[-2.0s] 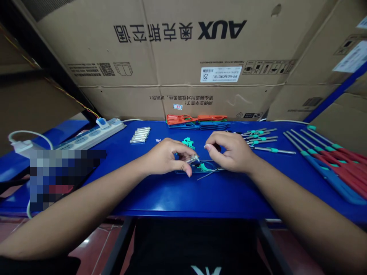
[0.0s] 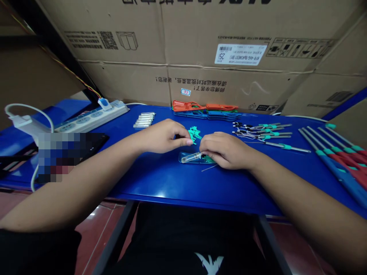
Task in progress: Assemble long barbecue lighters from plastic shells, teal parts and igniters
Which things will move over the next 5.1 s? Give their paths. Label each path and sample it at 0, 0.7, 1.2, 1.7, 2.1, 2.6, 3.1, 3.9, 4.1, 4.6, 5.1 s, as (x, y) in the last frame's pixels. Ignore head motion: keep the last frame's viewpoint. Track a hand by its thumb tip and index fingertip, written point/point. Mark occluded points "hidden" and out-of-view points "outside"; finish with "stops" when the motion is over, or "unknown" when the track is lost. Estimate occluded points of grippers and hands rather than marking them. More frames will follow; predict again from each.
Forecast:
left hand: (193, 144)/(189, 146) (190, 166)/(192, 167) (191, 163)/(195, 161) (193, 164)/(196, 163) stops
right hand: (204, 153)/(202, 156) (207, 171)/(208, 171) (210, 162)/(208, 164) (210, 162)/(208, 164) (210, 162)/(208, 164) (210, 162)/(208, 164) (210, 162)/(208, 164) (211, 162)/(209, 164) (210, 162)/(209, 164) (210, 162)/(209, 164) (207, 165)/(206, 163)

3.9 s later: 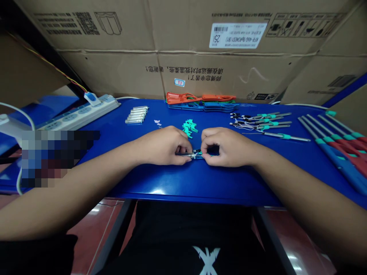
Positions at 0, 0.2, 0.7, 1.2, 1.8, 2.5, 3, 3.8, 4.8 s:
left hand: (190, 159)/(192, 159) (190, 159)/(192, 159) (189, 159)/(192, 159) (190, 159)/(193, 158) (191, 161)/(194, 160) (193, 159)/(196, 158) (193, 159)/(198, 159) (192, 156)/(196, 155) (187, 133)/(182, 136)
right hand: (207, 156)/(205, 158) (207, 156)/(206, 158) (206, 156)/(205, 159) (203, 159)/(202, 157) (204, 157)/(203, 159) (205, 156)/(204, 159) (205, 156)/(203, 159) (202, 153)/(200, 158) (202, 148)/(199, 150)

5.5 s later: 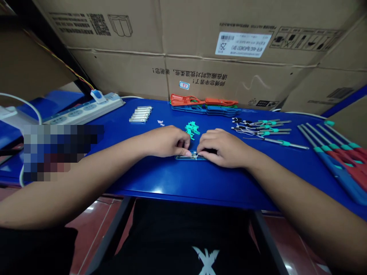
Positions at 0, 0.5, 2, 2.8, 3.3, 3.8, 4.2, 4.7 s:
blue lighter body with long metal nozzle: (198, 158) (198, 158) (206, 156) (204, 155) (205, 155) stops
left hand: (189, 155)/(185, 152) (192, 151)/(187, 152) (193, 159)/(190, 153) (194, 158)/(194, 155) (197, 156)/(194, 156) stops
right hand: (201, 154)/(199, 156) (199, 151)/(199, 149) (226, 137)/(227, 140) (213, 159)/(215, 160) (214, 158)/(215, 160) (214, 158)/(215, 159) (222, 156)/(227, 157) (221, 157)/(224, 157)

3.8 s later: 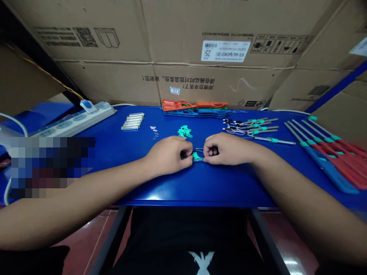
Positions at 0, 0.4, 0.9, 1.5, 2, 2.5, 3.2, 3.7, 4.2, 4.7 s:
blue lighter body with long metal nozzle: (198, 157) (199, 158) (199, 158) (199, 158) (192, 159) (192, 159) (190, 159) stops
blue plastic cover shell: hidden hidden hidden (206, 111) (195, 132) (187, 150) (188, 154) stops
left hand: (191, 158)/(188, 159) (191, 157)/(188, 159) (192, 158)/(189, 159) (196, 155)/(188, 156) (187, 143)/(192, 119) (183, 163)/(183, 148) (184, 163)/(186, 156) (178, 163)/(186, 153) (177, 161)/(190, 151) (179, 161)/(191, 154)
right hand: (207, 160)/(209, 161) (215, 158)/(219, 158) (214, 158)/(217, 158) (221, 116)/(221, 117) (204, 120)/(203, 127) (195, 162)/(191, 148) (194, 167)/(188, 151) (198, 160)/(190, 151) stops

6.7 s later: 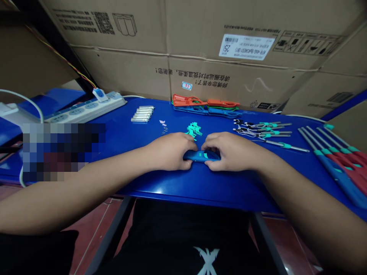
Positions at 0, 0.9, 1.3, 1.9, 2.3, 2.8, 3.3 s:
blue lighter body with long metal nozzle: (200, 158) (203, 158) (202, 158) (201, 139) (202, 138) (205, 147) (202, 128)
blue plastic cover shell: (198, 156) (201, 156) (201, 156) (200, 138) (201, 137) (203, 146) (201, 128)
left hand: (189, 162)/(195, 156) (192, 164)/(195, 154) (194, 165)/(191, 156) (201, 137)/(190, 150) (203, 137)/(188, 150) (202, 138)/(192, 150) (204, 141)/(191, 147)
right hand: (209, 163)/(202, 155) (237, 158)/(237, 155) (229, 161)/(228, 160) (225, 140)/(216, 136) (224, 141)/(214, 136) (217, 151)/(210, 137) (228, 129)/(222, 117)

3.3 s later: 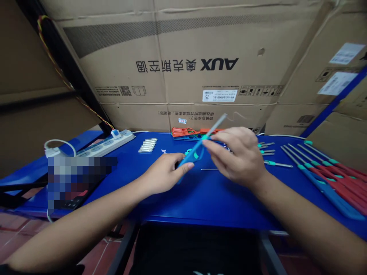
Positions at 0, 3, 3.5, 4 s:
blue lighter body with long metal nozzle: (193, 155) (216, 150) (207, 171) (200, 180)
blue plastic cover shell: (192, 155) (216, 150) (207, 171) (200, 180)
right hand: (210, 154)/(205, 146) (217, 156)/(208, 155) (209, 177)/(200, 168) (203, 185)/(193, 178)

